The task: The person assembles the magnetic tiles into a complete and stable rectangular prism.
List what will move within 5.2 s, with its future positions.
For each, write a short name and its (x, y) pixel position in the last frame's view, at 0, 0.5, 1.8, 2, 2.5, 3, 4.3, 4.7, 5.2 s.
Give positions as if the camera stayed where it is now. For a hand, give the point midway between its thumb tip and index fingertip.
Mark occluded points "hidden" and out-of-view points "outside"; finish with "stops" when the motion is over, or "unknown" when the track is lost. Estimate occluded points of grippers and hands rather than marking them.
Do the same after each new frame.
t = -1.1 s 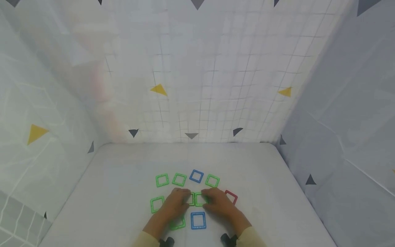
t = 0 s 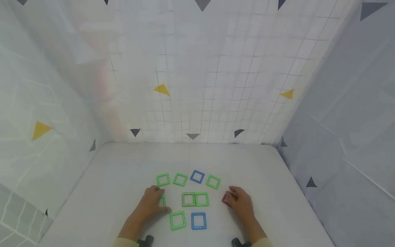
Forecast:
green square magnetic tile: (159, 202) (161, 201) (173, 197) (177, 196) (180, 196) stops
left hand: (172, 199) (170, 202) (182, 195) (184, 195) (186, 195) stops
right hand: (232, 190) (229, 195) (206, 198) (203, 198) (204, 198) (204, 199) (199, 205) (192, 216) (189, 223)

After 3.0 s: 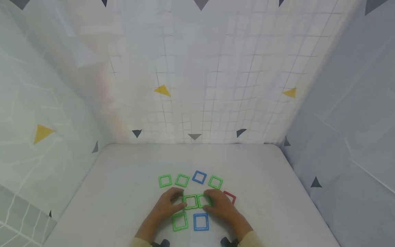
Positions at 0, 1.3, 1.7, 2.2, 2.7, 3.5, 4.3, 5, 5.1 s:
green square magnetic tile: (180, 222) (180, 222) (180, 222) (180, 222) (179, 223) (184, 227) (192, 224) (194, 221) (194, 220)
right hand: (207, 200) (201, 206) (194, 217) (191, 225) (187, 227) (191, 234) (193, 226) (195, 220) (196, 220)

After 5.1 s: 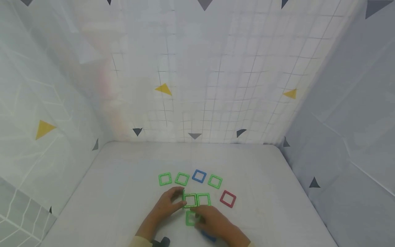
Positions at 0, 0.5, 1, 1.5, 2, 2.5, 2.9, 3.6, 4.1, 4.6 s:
green square magnetic tile: (193, 218) (193, 219) (192, 211) (190, 206) stops
blue square magnetic tile: (209, 233) (209, 233) (209, 233) (209, 233) (209, 233) (209, 233) (209, 233) (209, 233) (215, 231) (222, 231)
right hand: (195, 218) (199, 218) (200, 211) (198, 205) (199, 203) (204, 209) (213, 213) (238, 198) (218, 219) (214, 219)

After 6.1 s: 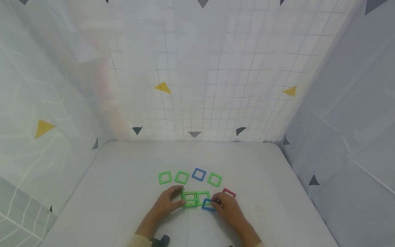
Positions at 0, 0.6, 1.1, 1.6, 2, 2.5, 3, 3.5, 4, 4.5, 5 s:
green square magnetic tile: (204, 198) (204, 198) (203, 198) (204, 198) (201, 201) (199, 205) stops
blue square magnetic tile: (209, 205) (205, 202) (205, 202) (204, 204) (200, 206) (194, 210) stops
red square magnetic tile: (228, 196) (228, 196) (228, 196) (228, 196) (228, 196) (228, 196) (228, 194) (227, 195) (221, 193) (207, 191) (197, 189)
right hand: (214, 202) (209, 200) (212, 199) (210, 201) (211, 204) (209, 207) (226, 195) (234, 196) (227, 195) (214, 195) (204, 193)

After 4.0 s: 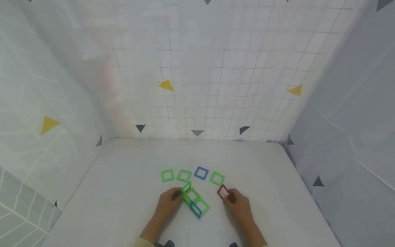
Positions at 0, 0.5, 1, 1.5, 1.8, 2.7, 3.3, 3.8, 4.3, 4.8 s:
red square magnetic tile: (223, 192) (209, 190) (199, 188) stops
right hand: (229, 194) (216, 194) (206, 191) (202, 191) (202, 191) (224, 185) (225, 180) (227, 181) (227, 184) (229, 184)

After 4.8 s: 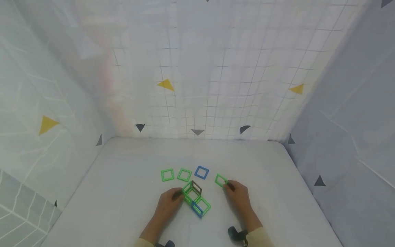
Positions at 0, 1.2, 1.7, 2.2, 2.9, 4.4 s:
green square magnetic tile: (222, 181) (212, 192) (209, 195) stops
left hand: (188, 192) (188, 192) (188, 192) (188, 193) (188, 193) (199, 207)
right hand: (229, 184) (219, 196) (217, 200) (214, 202) (214, 199) (198, 177)

